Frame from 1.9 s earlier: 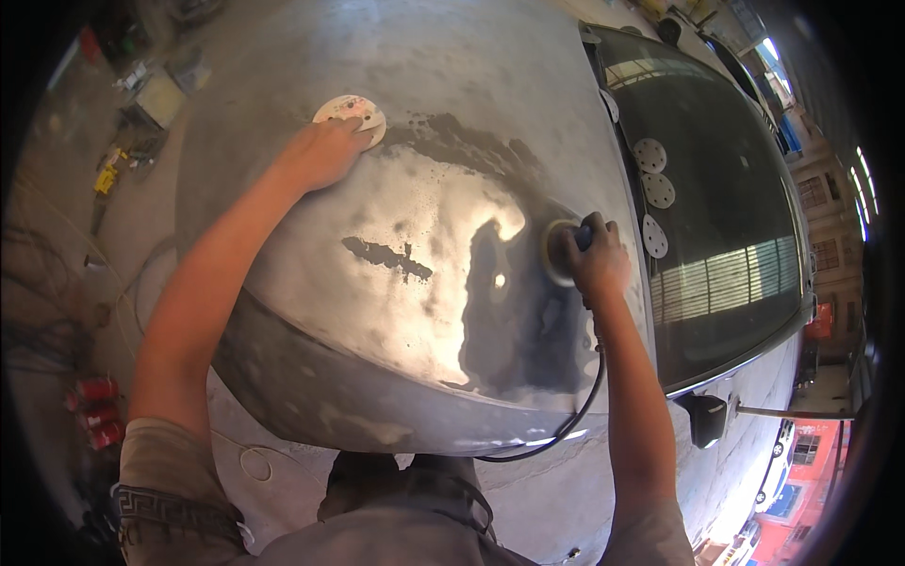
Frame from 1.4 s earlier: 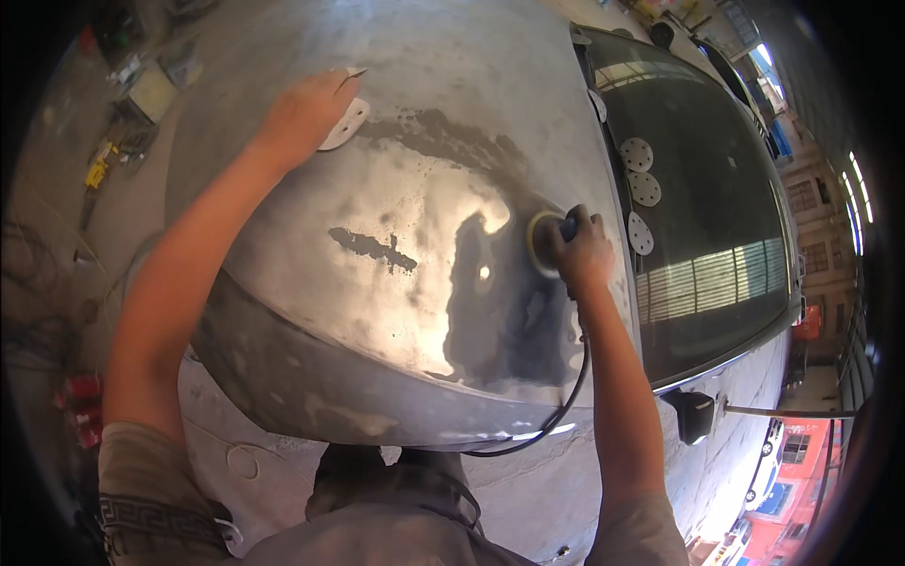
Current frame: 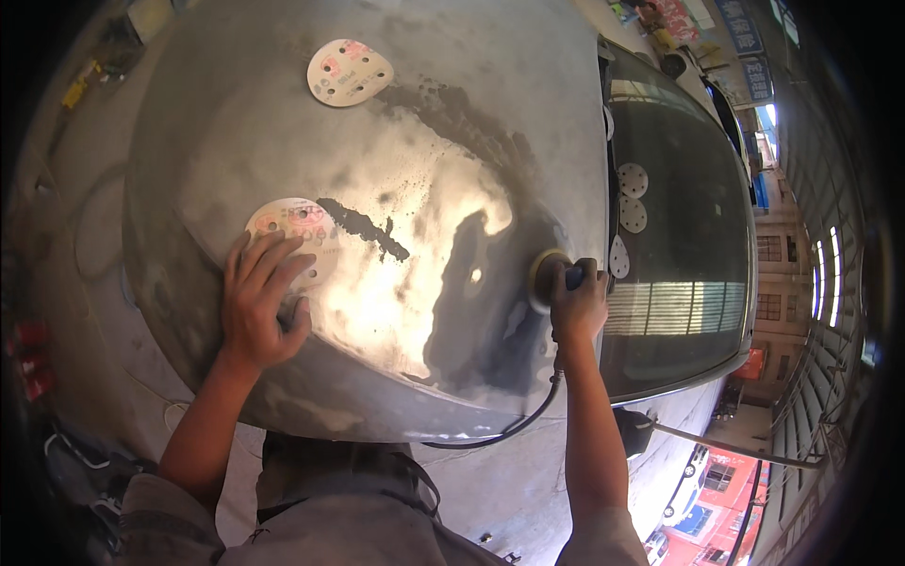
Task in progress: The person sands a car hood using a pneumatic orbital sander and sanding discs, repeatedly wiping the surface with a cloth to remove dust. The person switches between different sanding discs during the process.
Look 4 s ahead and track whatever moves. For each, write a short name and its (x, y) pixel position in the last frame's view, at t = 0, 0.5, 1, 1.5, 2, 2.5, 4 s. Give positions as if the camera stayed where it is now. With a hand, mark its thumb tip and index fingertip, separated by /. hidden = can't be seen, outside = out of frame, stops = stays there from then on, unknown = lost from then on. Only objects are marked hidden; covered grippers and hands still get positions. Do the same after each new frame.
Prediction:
pneumatic orbital sander: (557, 280) (539, 286) (559, 275) (572, 271) (564, 270) (547, 274) (543, 252)
left hand: (299, 302)/(304, 261) (297, 302)/(299, 264) (302, 301)/(301, 262) (304, 299)/(304, 261) (300, 296)/(300, 260) (300, 297)/(299, 261) (574, 231)/(580, 241)
right hand: (558, 268)/(577, 267) (540, 273)/(560, 270) (560, 264)/(579, 265) (569, 260)/(588, 262) (563, 262)/(581, 263) (549, 262)/(569, 261) (539, 257)/(549, 243)

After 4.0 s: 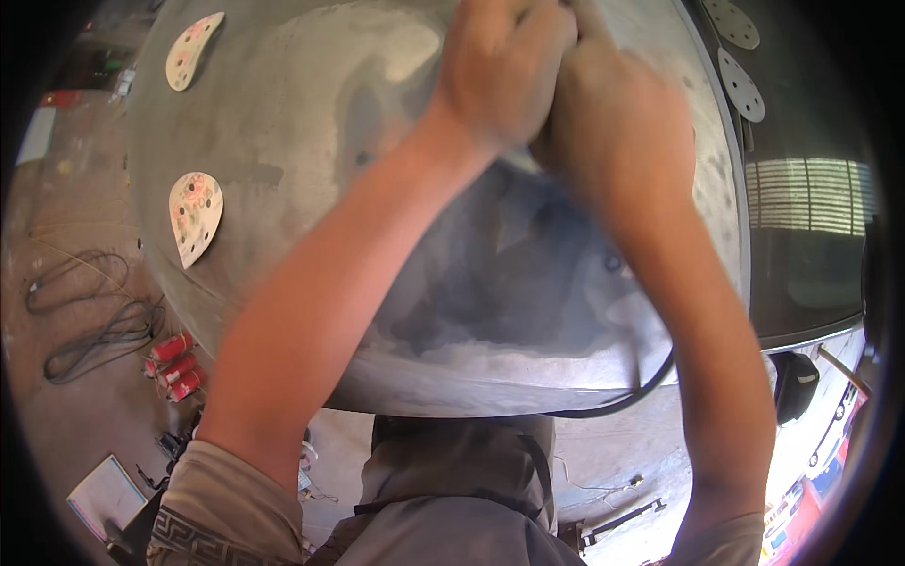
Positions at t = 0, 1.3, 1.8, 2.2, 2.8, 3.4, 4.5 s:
pneumatic orbital sander: (552, 78) (581, 104) (536, 287) (557, 110) (401, 227) (410, 128) (380, 116)
left hand: (560, 5)/(605, 29) (598, 9)/(624, 29) (519, 270)/(555, 242) (563, 51)/(595, 51) (362, 175)/(418, 148) (361, 60)/(418, 55) (342, 48)/(390, 48)
right hand: (566, 93)/(573, 62) (594, 107)/(598, 88) (516, 314)/(525, 305) (571, 117)/(576, 104) (417, 216)/(420, 192) (425, 151)/(422, 103) (394, 136)/(405, 110)

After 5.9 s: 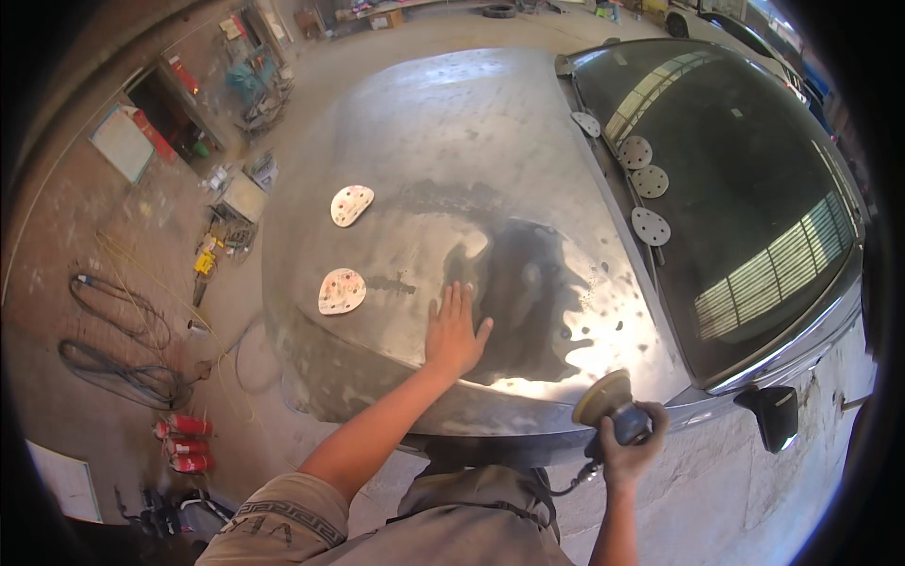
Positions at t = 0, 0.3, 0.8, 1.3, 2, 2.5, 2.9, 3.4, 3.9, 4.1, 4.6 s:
pneumatic orbital sander: (617, 412) (674, 431) (638, 438) (620, 433) (662, 483) (678, 479) (651, 431) (591, 421) (563, 442) (550, 446) (572, 437)
red sanding disc with white printed back: (341, 291) (341, 291) (341, 291) (341, 291) (341, 291) (341, 291) (341, 291) (350, 290) (437, 319) (494, 365) (530, 345)
worn gray sanding disc: (600, 395) (666, 411) (638, 432) (626, 431) (677, 303) (681, 259) stops
left hand: (485, 320)/(465, 286) (577, 416)/(581, 376) (608, 486)/(655, 444) (611, 462)/(628, 454) (678, 304)/(681, 296) (617, 358)/(616, 332) (337, 286)/(305, 287) (363, 300)/(331, 284) (425, 339)/(418, 332) (479, 392)/(483, 384) (534, 489)/(528, 408)
right hand: (607, 423)/(642, 403) (692, 433)/(698, 420) (671, 435)/(656, 404) (650, 425)/(639, 403) (685, 493)/(678, 459) (696, 470)/(685, 435) (641, 388)/(615, 347) (570, 377)/(552, 327) (589, 424)/(570, 352) (583, 431)/(560, 351) (568, 371)/(544, 323)

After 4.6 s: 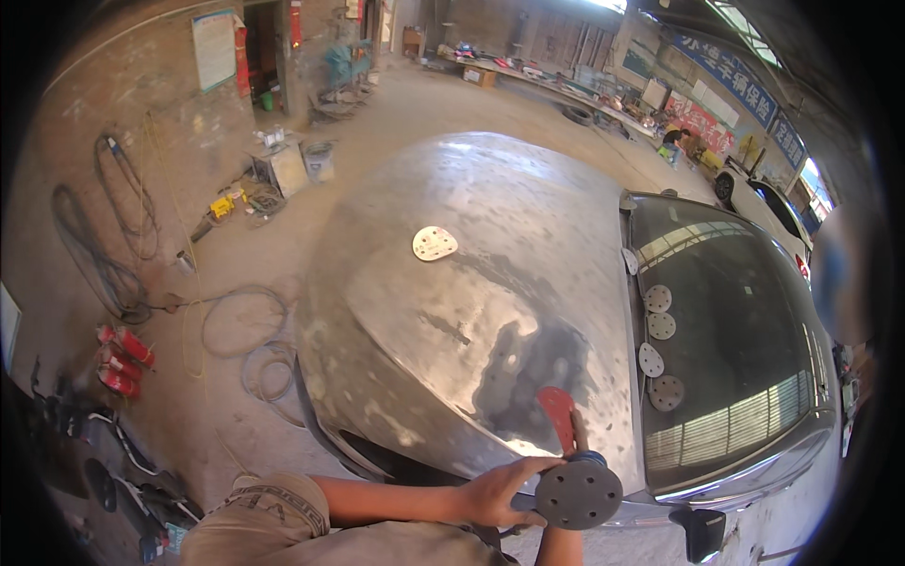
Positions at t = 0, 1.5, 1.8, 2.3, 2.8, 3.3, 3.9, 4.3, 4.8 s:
pneumatic orbital sander: (577, 491) (502, 439) (494, 428) (503, 447) (503, 442) (503, 444) (501, 446) (505, 445) (517, 452)
red sanding disc with white printed back: (560, 417) (542, 446) (537, 454) (519, 441) (530, 445) (519, 439) (516, 440) (517, 440) (523, 432)
left hand: (539, 527)/(556, 461) (514, 474)/(499, 404) (510, 463)/(484, 397) (515, 465)/(500, 402) (517, 459)/(498, 402) (514, 465)/(493, 407) (513, 468)/(487, 408) (516, 465)/(491, 407) (535, 462)/(537, 423)
right hand: (589, 441)/(569, 405) (558, 462)/(555, 453) (550, 468)/(556, 460) (527, 459)/(538, 449) (542, 461)/(555, 448) (529, 454)/(542, 445) (521, 456)/(549, 444) (526, 465)/(569, 445) (503, 439)/(555, 402)

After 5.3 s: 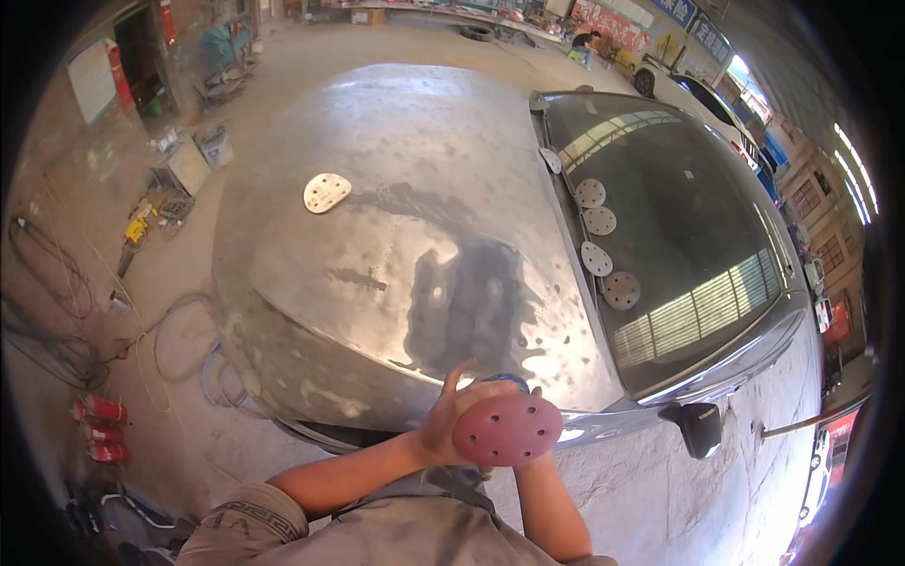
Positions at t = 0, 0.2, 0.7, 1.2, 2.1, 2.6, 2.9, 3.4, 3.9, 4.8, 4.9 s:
pneumatic orbital sander: (506, 413) (519, 408) (524, 397) (499, 408) (475, 329) (475, 277) (510, 241) (514, 239) (480, 257) (513, 227) (514, 226)
red sanding disc with white printed back: (508, 430) (523, 402) (525, 390) (471, 399) hidden hidden hidden hidden hidden hidden hidden
left hand: (506, 455)/(508, 394) (506, 422)/(496, 351) (500, 383)/(489, 386) (467, 359)/(488, 341) (333, 321)/(317, 301) (335, 324)/(320, 301) stops
right hand: (537, 387)/(507, 381) (548, 386)/(526, 368) (548, 378)/(516, 365) (496, 415)/(521, 389) (470, 324)/(483, 311) (468, 271)/(482, 262) (503, 229)/(518, 227) (508, 226)/(523, 226) (476, 246)/(492, 243) (499, 218)/(513, 217) (507, 211)/(522, 211)

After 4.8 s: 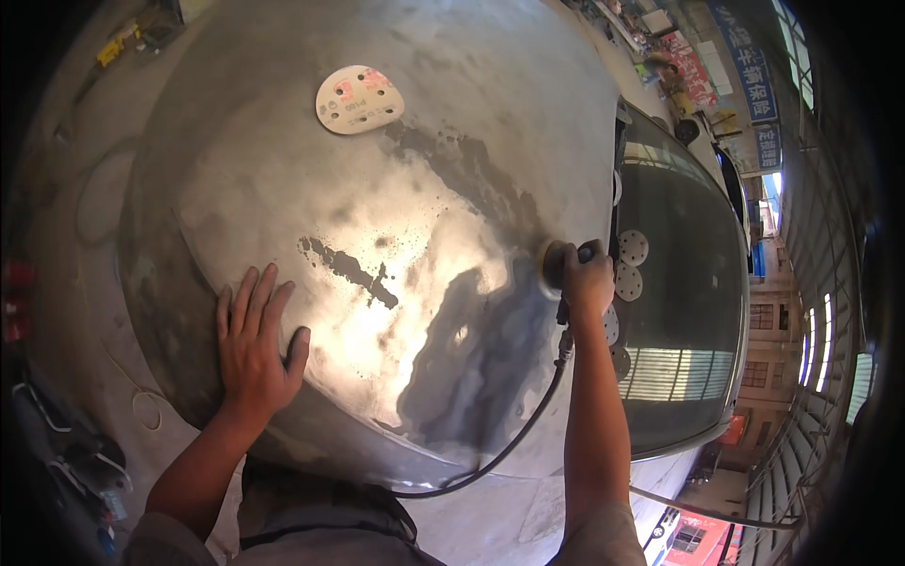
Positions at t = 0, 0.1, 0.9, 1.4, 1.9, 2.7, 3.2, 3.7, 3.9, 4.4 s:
pneumatic orbital sander: (566, 265) (565, 261) (527, 260) (533, 265) (564, 252) (529, 239) (538, 232) (549, 231) (537, 239) (542, 238)
right hand: (558, 248)/(569, 252) (569, 242)/(581, 248) (530, 243)/(546, 245) (540, 249)/(553, 250) (567, 238)/(581, 241) (539, 224)/(552, 225) (546, 216)/(559, 221) (556, 215)/(569, 220) (542, 224)/(557, 225) (547, 223)/(561, 223)

